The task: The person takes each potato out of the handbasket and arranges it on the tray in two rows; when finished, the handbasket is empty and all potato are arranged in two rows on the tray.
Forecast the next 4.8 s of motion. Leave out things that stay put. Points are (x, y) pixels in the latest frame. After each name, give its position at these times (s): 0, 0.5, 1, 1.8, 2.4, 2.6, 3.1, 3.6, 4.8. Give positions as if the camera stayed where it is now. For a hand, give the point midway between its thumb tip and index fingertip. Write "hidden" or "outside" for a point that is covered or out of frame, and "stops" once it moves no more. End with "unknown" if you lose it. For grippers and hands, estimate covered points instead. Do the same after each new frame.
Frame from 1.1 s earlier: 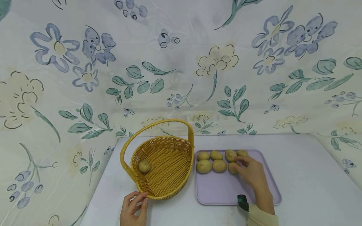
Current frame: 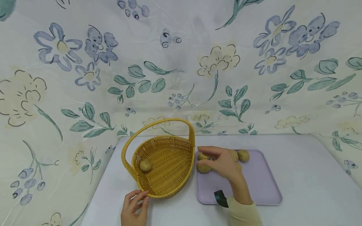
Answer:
small yellow-brown potato: (145, 165) (145, 165) (145, 165) (145, 165) (145, 167) (148, 169) (148, 170) (148, 172) (147, 167)
right hand: (195, 156) (164, 148) (146, 150) (137, 156) (140, 166) (141, 163) (143, 168) (143, 172) (142, 167)

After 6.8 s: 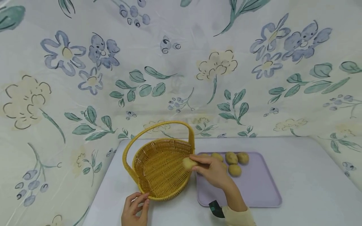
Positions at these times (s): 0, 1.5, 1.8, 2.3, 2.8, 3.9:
small yellow-brown potato: (189, 163) (244, 162) (249, 163) (249, 164) (247, 165) (246, 168)
right hand: (187, 163) (243, 161) (248, 162) (247, 163) (246, 165) (244, 167)

